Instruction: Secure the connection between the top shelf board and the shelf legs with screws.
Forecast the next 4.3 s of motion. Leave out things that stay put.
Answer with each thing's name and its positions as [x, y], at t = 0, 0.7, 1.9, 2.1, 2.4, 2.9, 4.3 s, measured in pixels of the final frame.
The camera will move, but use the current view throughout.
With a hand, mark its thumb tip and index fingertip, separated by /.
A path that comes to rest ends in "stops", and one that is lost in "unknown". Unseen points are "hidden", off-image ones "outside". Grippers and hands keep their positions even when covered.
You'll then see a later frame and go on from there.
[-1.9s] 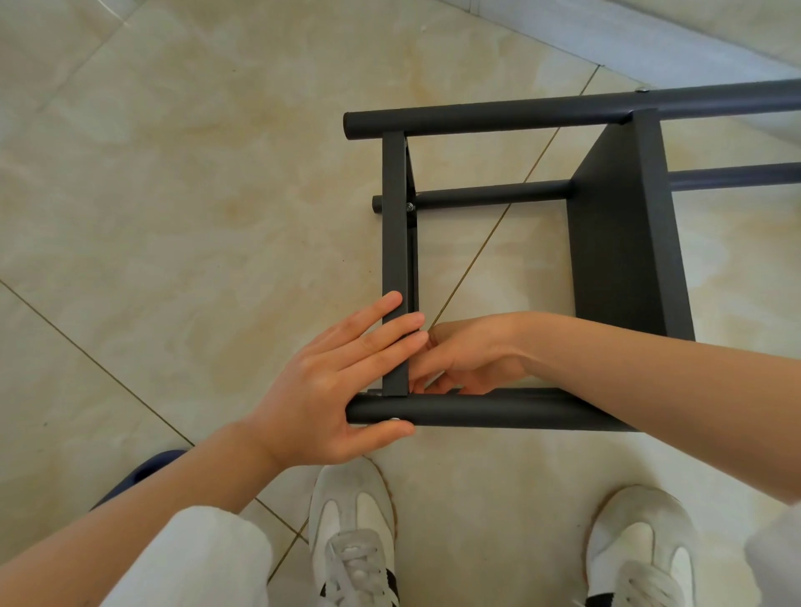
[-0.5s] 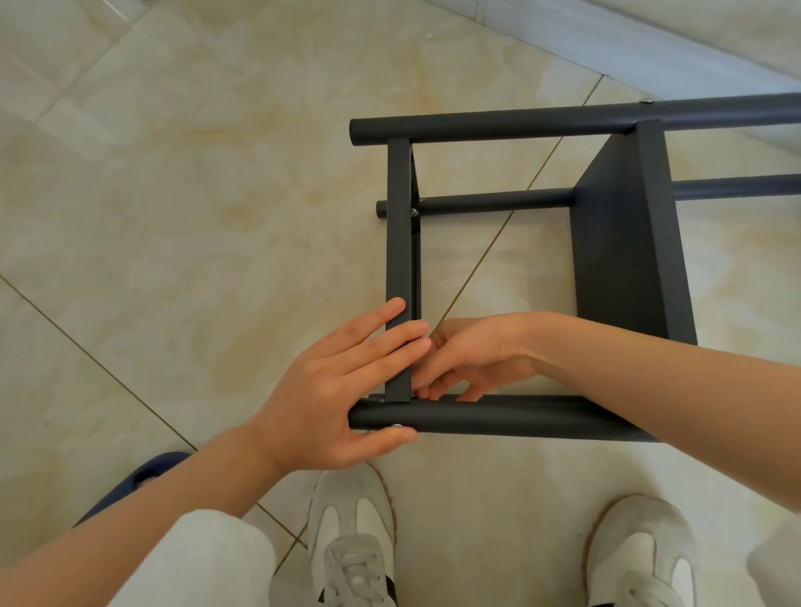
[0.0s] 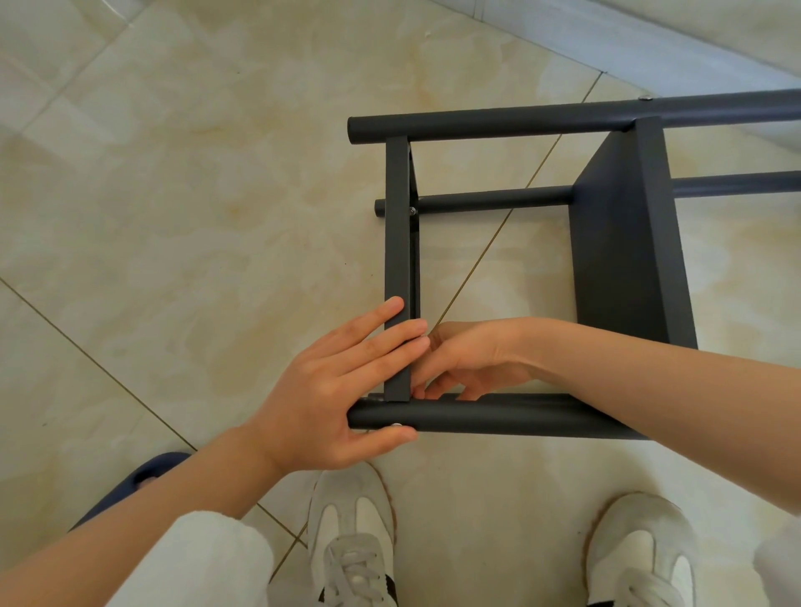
black three-tier shelf rack: [622, 254] [622, 253] [620, 255] [621, 256] [620, 256] [621, 254] [667, 203]
left hand: [421, 414]/[418, 332] [420, 413]/[420, 332] [420, 414]/[420, 334] [420, 416]/[421, 335] [421, 414]/[419, 334] [420, 416]/[421, 334] [435, 330]/[372, 261]
right hand: [404, 391]/[389, 394] [405, 387]/[393, 395] [404, 391]/[394, 396] [399, 391]/[389, 397] [405, 392]/[392, 394] [403, 392]/[387, 395] [464, 349]/[419, 342]

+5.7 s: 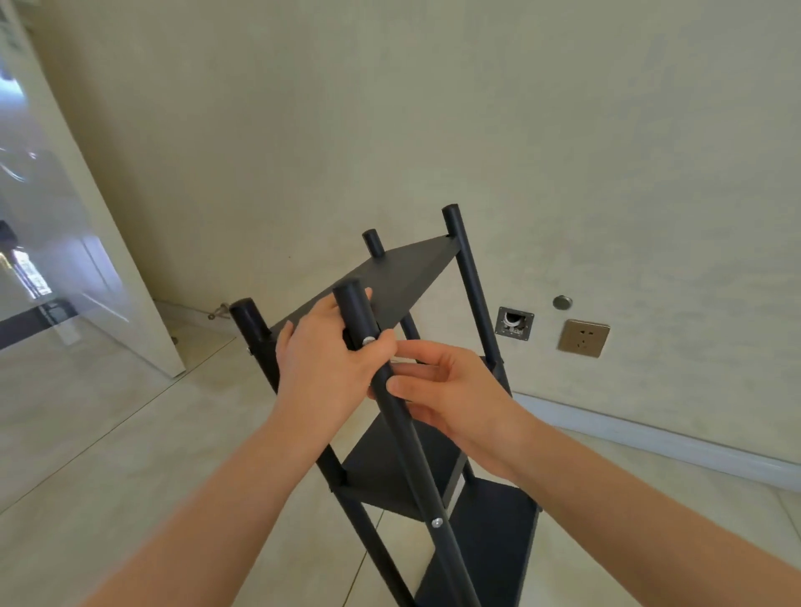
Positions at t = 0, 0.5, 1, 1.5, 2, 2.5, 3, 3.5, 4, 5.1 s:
black three-tier shelf rack: [400, 466] [445, 473] [459, 476] [468, 463] [489, 449] [477, 453] [523, 492] [537, 501] [552, 497] [540, 491]
left hand: [396, 322]/[371, 286] [419, 385]/[395, 307] [418, 424]/[425, 323] [393, 374]/[364, 294] [380, 333]/[351, 288] [383, 325]/[311, 320] [524, 346]/[535, 362] [560, 368]/[564, 374] [552, 367]/[554, 371] [566, 377]/[538, 360]
right hand: [393, 385]/[376, 351] [519, 346]/[510, 350] [562, 331]/[560, 329] [582, 337]/[582, 334] [607, 356]/[613, 347] [569, 405]/[582, 389] [619, 362]/[621, 372] [622, 349]/[604, 319] [614, 346]/[599, 315] outside

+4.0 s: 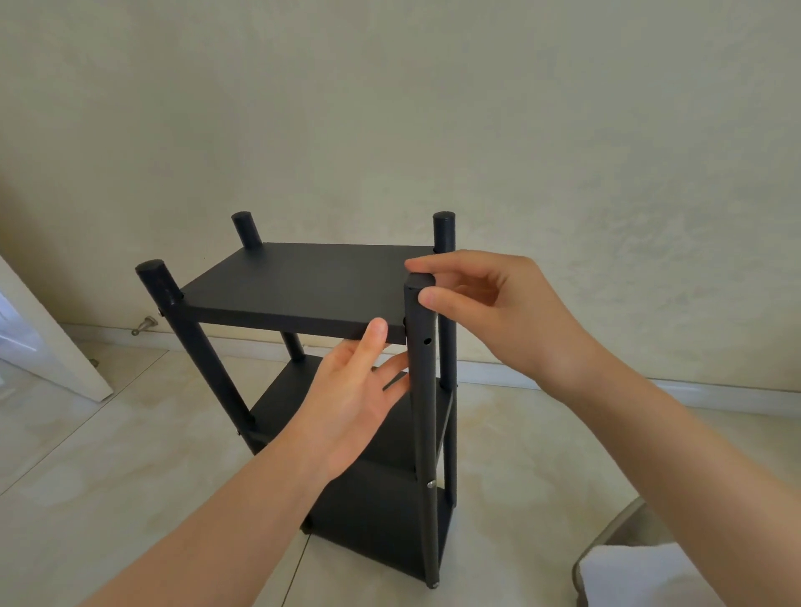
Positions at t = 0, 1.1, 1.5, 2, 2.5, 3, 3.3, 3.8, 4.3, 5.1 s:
translucent plastic bin: [622, 538] [661, 588] [610, 584] [504, 592] stops
silver screw: hidden hidden hidden hidden hidden hidden hidden hidden [466, 563] [442, 364]
left hand: [384, 322]/[394, 327] [392, 329]/[399, 320] [395, 331]/[404, 321] [386, 332]/[403, 321] [386, 332]/[407, 325] [385, 333]/[404, 326] [386, 335]/[405, 330] [389, 333]/[405, 330] [389, 329]/[397, 323] [397, 328]/[413, 331]
right hand: [419, 293]/[403, 267] [561, 560]/[613, 543] [530, 563]/[581, 547] outside/[456, 572] outside outside outside outside [468, 552]/[465, 558] [449, 380]/[449, 369]

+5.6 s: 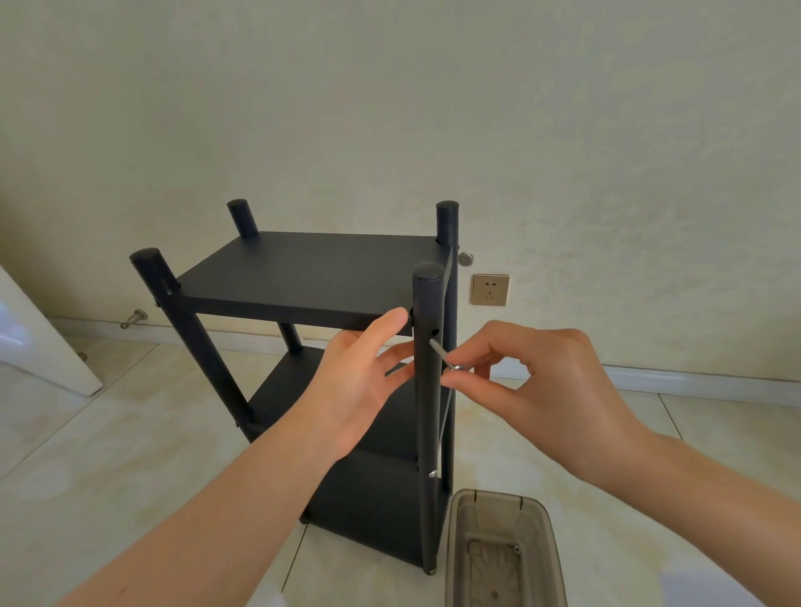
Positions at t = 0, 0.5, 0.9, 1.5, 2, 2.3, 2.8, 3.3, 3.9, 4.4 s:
silver screw: [442, 353] [445, 341] [440, 336] [441, 335] [442, 336] [439, 333] [434, 332] stops
left hand: [407, 309]/[409, 318] [407, 309]/[406, 315] [407, 309]/[412, 315] [406, 308]/[413, 316] [406, 305]/[413, 312] [404, 304]/[414, 309] [405, 305]/[413, 314] [402, 304]/[410, 312] [403, 303]/[408, 306] [412, 316]/[382, 302]
right hand: [441, 380]/[443, 368] [446, 361]/[450, 348] [433, 347]/[437, 335] [434, 342]/[437, 336] [431, 345]/[434, 331] [429, 344]/[433, 329] [427, 335]/[440, 338] [439, 332]/[441, 335] [429, 328]/[431, 274] [429, 334]/[419, 288]

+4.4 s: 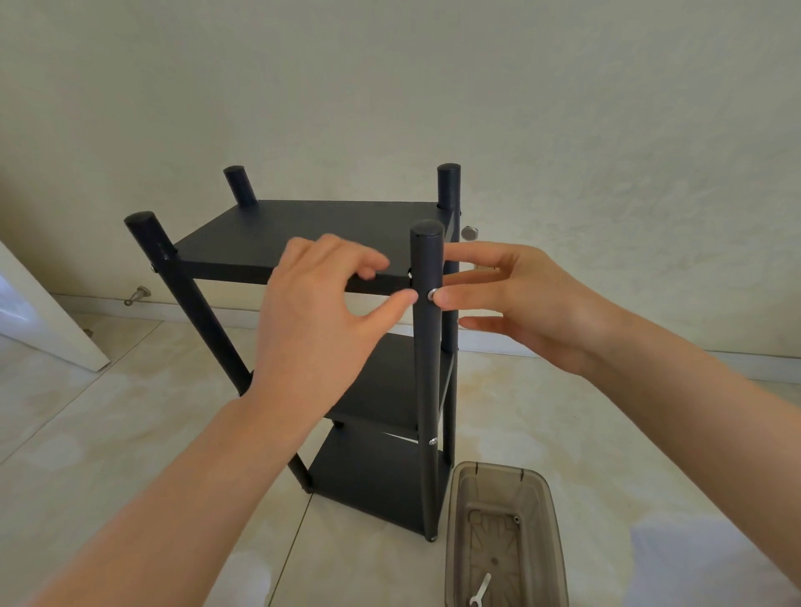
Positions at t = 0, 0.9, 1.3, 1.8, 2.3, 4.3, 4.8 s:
black three-tier shelf rack: [376, 390] [381, 386] [387, 387] [392, 390] [403, 379] [409, 395] [397, 397]
translucent plastic bin: [504, 541] [504, 541] [504, 541] [504, 541] [504, 541] [610, 507] [624, 500]
left hand: [413, 283]/[383, 270] [448, 291]/[419, 256] [449, 286]/[429, 248] [440, 285]/[418, 254] [432, 283]/[419, 269] [440, 269]/[415, 264] [451, 264]/[426, 260]
right hand: [431, 302]/[421, 254] [434, 250]/[416, 279] [439, 266]/[424, 280] [495, 462]/[507, 466] [508, 524]/[500, 521] [599, 465]/[599, 478] [499, 330]/[485, 350]

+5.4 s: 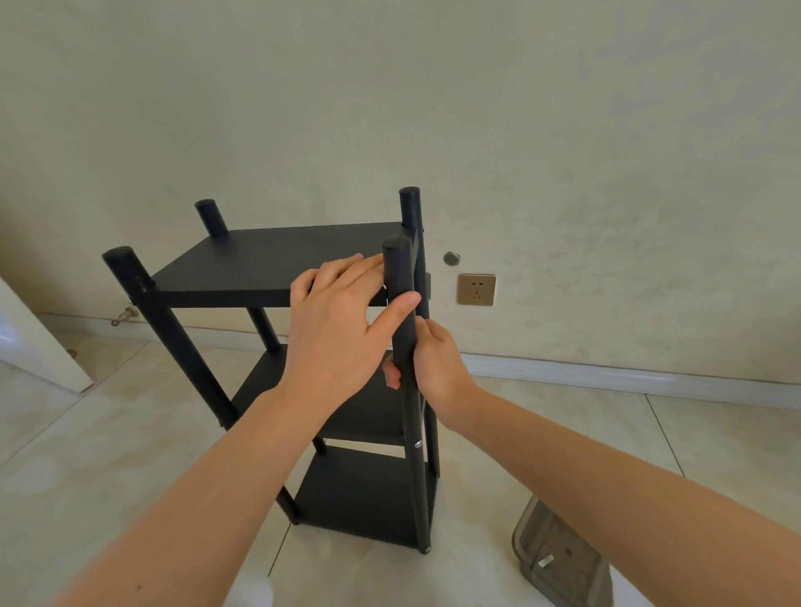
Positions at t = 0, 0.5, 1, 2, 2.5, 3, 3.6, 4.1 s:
black three-tier shelf rack: [363, 407] [351, 384] [329, 404] [334, 452] [362, 457] [369, 453] [364, 471] [357, 488]
left hand: [410, 287]/[398, 269] [360, 219]/[359, 242] [317, 233]/[324, 252] [211, 378]/[222, 367] [244, 439]/[237, 436] [246, 500]/[229, 497] [248, 565]/[231, 562] [256, 568]/[240, 556]
right hand: [418, 317]/[395, 339] [401, 265]/[392, 286] [368, 270]/[369, 290] [292, 350]/[294, 360] [297, 398]/[305, 402] [291, 451]/[298, 458] [292, 501]/[302, 509] [240, 432]/[248, 451]

